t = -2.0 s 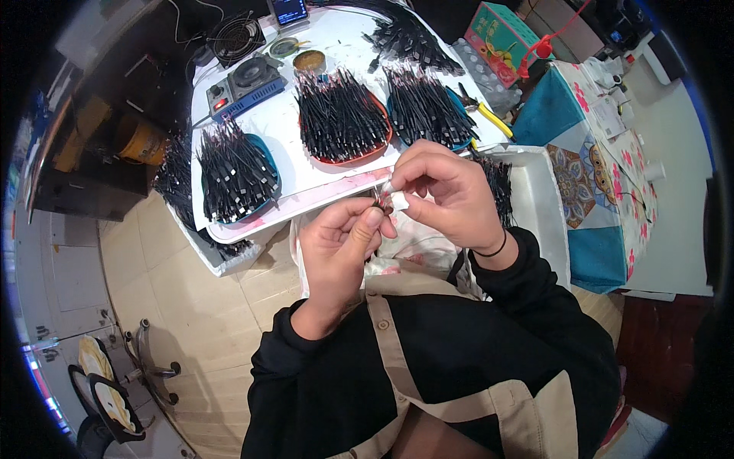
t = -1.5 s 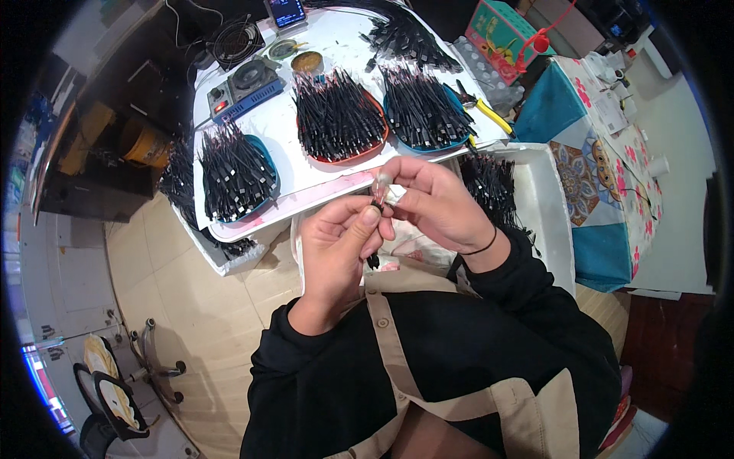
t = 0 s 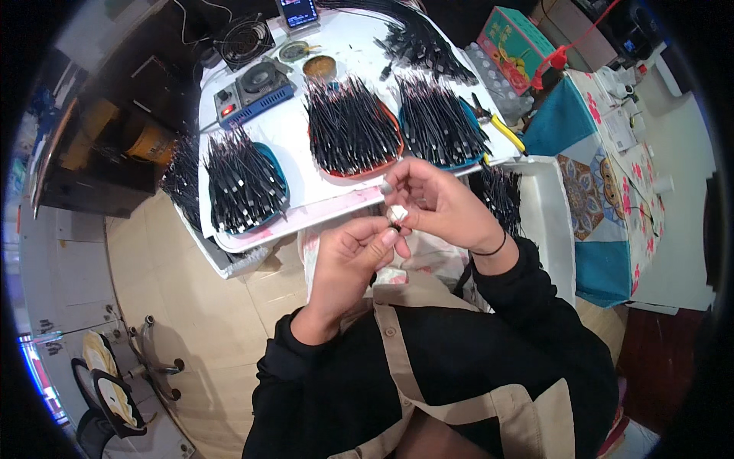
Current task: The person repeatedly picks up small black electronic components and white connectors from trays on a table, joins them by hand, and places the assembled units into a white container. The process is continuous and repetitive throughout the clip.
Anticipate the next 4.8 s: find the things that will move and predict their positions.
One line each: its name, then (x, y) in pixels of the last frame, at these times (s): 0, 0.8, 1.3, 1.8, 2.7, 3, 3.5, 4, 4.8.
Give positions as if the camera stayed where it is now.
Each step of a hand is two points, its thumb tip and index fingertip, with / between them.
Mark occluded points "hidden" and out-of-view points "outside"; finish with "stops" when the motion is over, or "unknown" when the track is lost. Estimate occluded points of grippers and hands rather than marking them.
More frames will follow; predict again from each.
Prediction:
black cable bundle: (391, 231) (382, 224) (385, 255) (378, 266) (377, 266) (368, 253) (361, 235) (368, 275) (371, 271)
left hand: (393, 233)/(405, 228) (386, 225)/(397, 228) (387, 257)/(397, 260) (393, 266)/(398, 258) (391, 278)/(398, 250) (371, 261)/(378, 254) (357, 241)/(363, 229) (359, 276)/(372, 265) (377, 274)/(382, 267)
right hand: (396, 218)/(390, 189) (395, 215)/(409, 212) (428, 245)/(417, 225) (422, 250)/(418, 240) (411, 252)/(403, 257) (413, 237)/(396, 209) (395, 222)/(386, 213) (395, 266)/(390, 255) (404, 266)/(398, 254)

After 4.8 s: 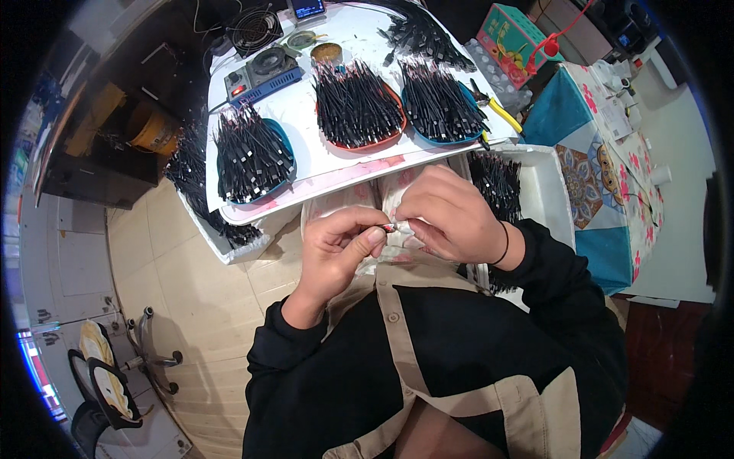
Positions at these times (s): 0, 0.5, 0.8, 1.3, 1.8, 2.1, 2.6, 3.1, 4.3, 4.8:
black cable bundle: (376, 229) (373, 235) (379, 248) (379, 183) (367, 123) (294, 126) (282, 145) (281, 146) (255, 161) (262, 129)
left hand: (383, 233)/(387, 227) (366, 233)/(378, 222) (365, 242)/(385, 229) (376, 190)/(388, 172) (368, 121)/(377, 113) (327, 36)/(324, 36) (323, 59)/(321, 57) (321, 59)/(321, 57) (255, 73)/(253, 74) (268, 46)/(264, 41)
right hand: (409, 226)/(403, 211) (414, 216)/(401, 200) (408, 236)/(408, 226) (407, 179)/(399, 158) (414, 120)/(399, 109) (394, 152)/(378, 139) (385, 152)/(371, 146) (389, 151)/(376, 145) (393, 168)/(379, 163) (408, 165)/(394, 161)

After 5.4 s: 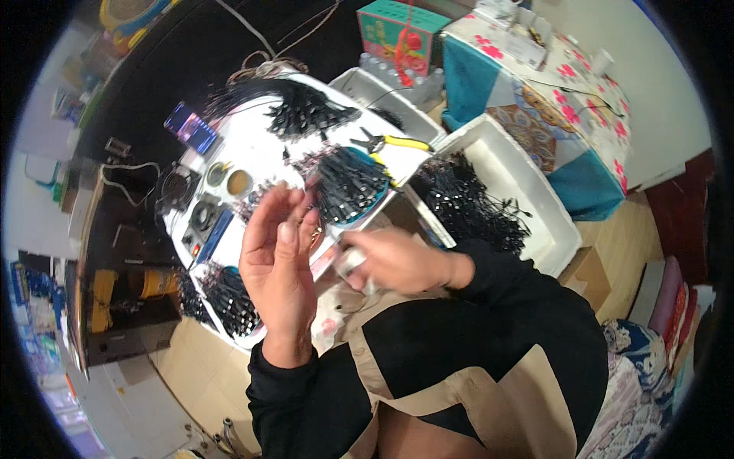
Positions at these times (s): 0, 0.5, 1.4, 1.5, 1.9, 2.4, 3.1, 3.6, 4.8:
black cable bundle: (329, 238) (462, 161) hidden hidden hidden hidden hidden hidden hidden
short black cable: hidden hidden hidden hidden hidden (209, 292) (268, 298) (272, 298) (282, 291)
short black cable: hidden hidden hidden hidden hidden hidden (303, 198) (294, 226) (282, 285)
left hand: (282, 224)/(277, 191) (303, 289)/(305, 277) (215, 308)/(214, 308) (216, 310)/(215, 310) (221, 291)/(219, 295) (209, 286)/(212, 289) (250, 277)/(259, 273) (250, 276)/(256, 270) (266, 277)/(278, 268)
right hand: (361, 258)/(347, 245) (469, 177)/(475, 182) (331, 87)/(333, 84) (322, 91)/(328, 89) (310, 105)/(313, 97) (287, 208)/(299, 201) (302, 194)/(308, 187) (281, 219)/(283, 212) (277, 263)/(269, 254)

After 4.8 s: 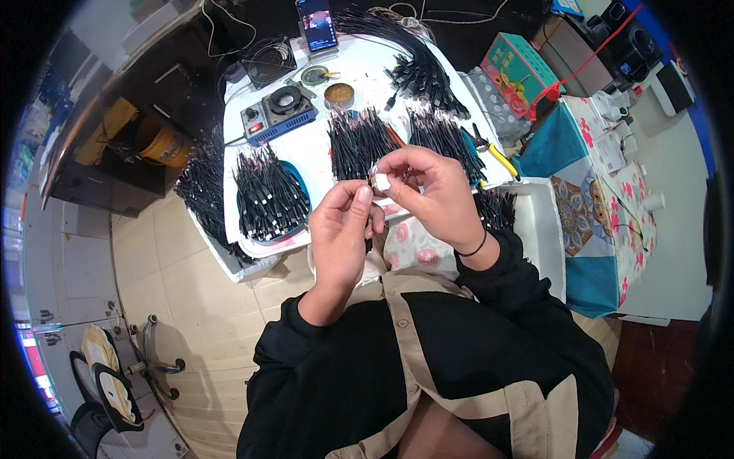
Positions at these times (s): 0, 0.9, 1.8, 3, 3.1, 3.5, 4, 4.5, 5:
short black cable: (369, 212) (379, 220) (396, 221) (388, 228) (383, 219) (390, 198) (391, 201) (394, 221) (386, 215)
short black cable: (374, 207) (381, 220) hidden hidden hidden hidden hidden hidden hidden
short black cable: hidden hidden hidden (456, 150) (459, 147) (398, 199) (395, 199) hidden hidden
left hand: (365, 189)/(377, 188) (370, 206)/(384, 200) (399, 212)/(405, 207) (389, 201)/(397, 200) (382, 191)/(391, 189) (387, 171)/(393, 163) (390, 188)/(394, 179) (392, 203)/(404, 196) (387, 208)/(397, 205)
right hand: (386, 183)/(382, 169) (393, 188)/(386, 186) (443, 183)/(437, 170) (454, 136)/(457, 138) (456, 130)/(459, 128) (410, 209)/(411, 199) (408, 177)/(403, 170) (414, 188)/(400, 178) (416, 163)/(400, 160)

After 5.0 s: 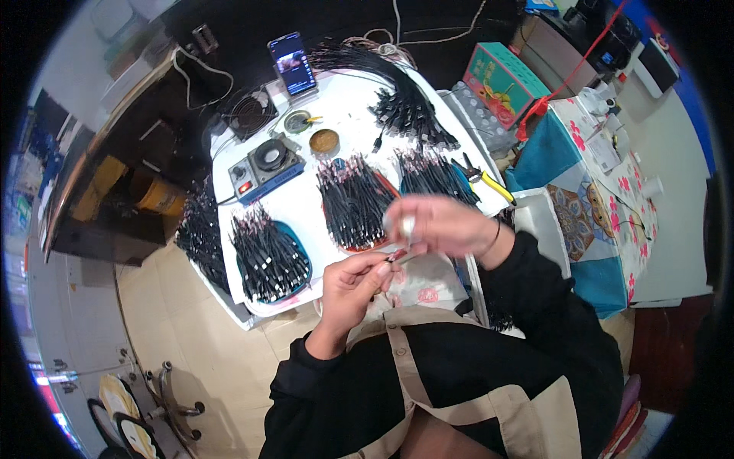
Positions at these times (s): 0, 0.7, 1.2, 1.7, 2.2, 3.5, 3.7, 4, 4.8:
short black cable: (384, 273) (363, 263) (346, 260) (356, 270) (348, 262) (402, 331) (404, 333) (408, 331) (399, 339)
long black USB cable: hidden hidden hidden (396, 85) (411, 233) (407, 324) (409, 322) (414, 322) (404, 328)
left hand: (385, 267)/(394, 262) (358, 245)/(369, 245) (342, 244)/(352, 243) (351, 249)/(361, 250) (328, 229)/(343, 232) (400, 319)/(404, 307) (404, 323)/(410, 312) (406, 323)/(411, 310) (395, 326)/(405, 314)
right hand: (409, 216)/(393, 214) (426, 90)/(430, 88) (424, 84)/(426, 87) (397, 81)/(404, 93) (395, 201)/(400, 201) (418, 315)/(418, 305) (452, 284)/(446, 272) (434, 317)/(425, 302) (433, 324)/(414, 304)

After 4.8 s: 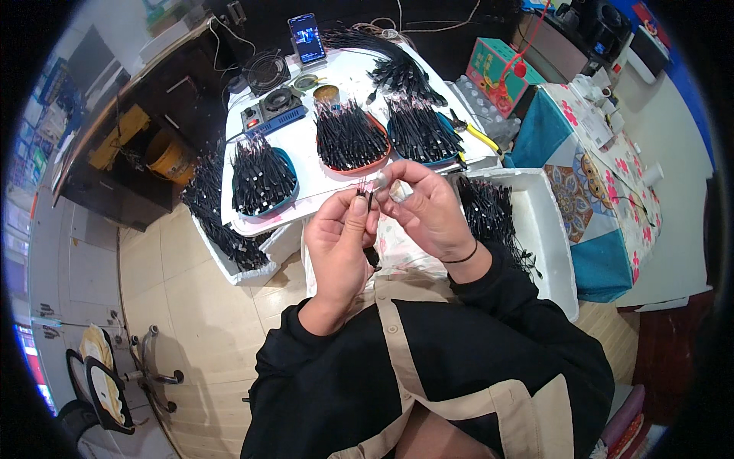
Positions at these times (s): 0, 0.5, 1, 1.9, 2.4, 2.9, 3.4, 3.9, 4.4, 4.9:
short black cable: (366, 220) (378, 221) (389, 225) (387, 224) (386, 230) (381, 223) (375, 239) (374, 247) (366, 244) (372, 246)
left hand: (360, 200)/(372, 194) (376, 210)/(387, 206) (389, 222)/(398, 216) (389, 222)/(398, 222) (385, 222)/(397, 225) (380, 218)/(391, 223) (379, 236)/(386, 241) (386, 246)/(389, 243) (381, 240)/(382, 234) (388, 245)/(391, 238)
right hand: (398, 192)/(381, 178) (400, 200)/(385, 181) (406, 205)/(387, 201) (397, 206)/(386, 183) (391, 209)/(378, 189) (395, 186)/(393, 192) (424, 204)/(416, 192) (413, 235)/(408, 225) stops

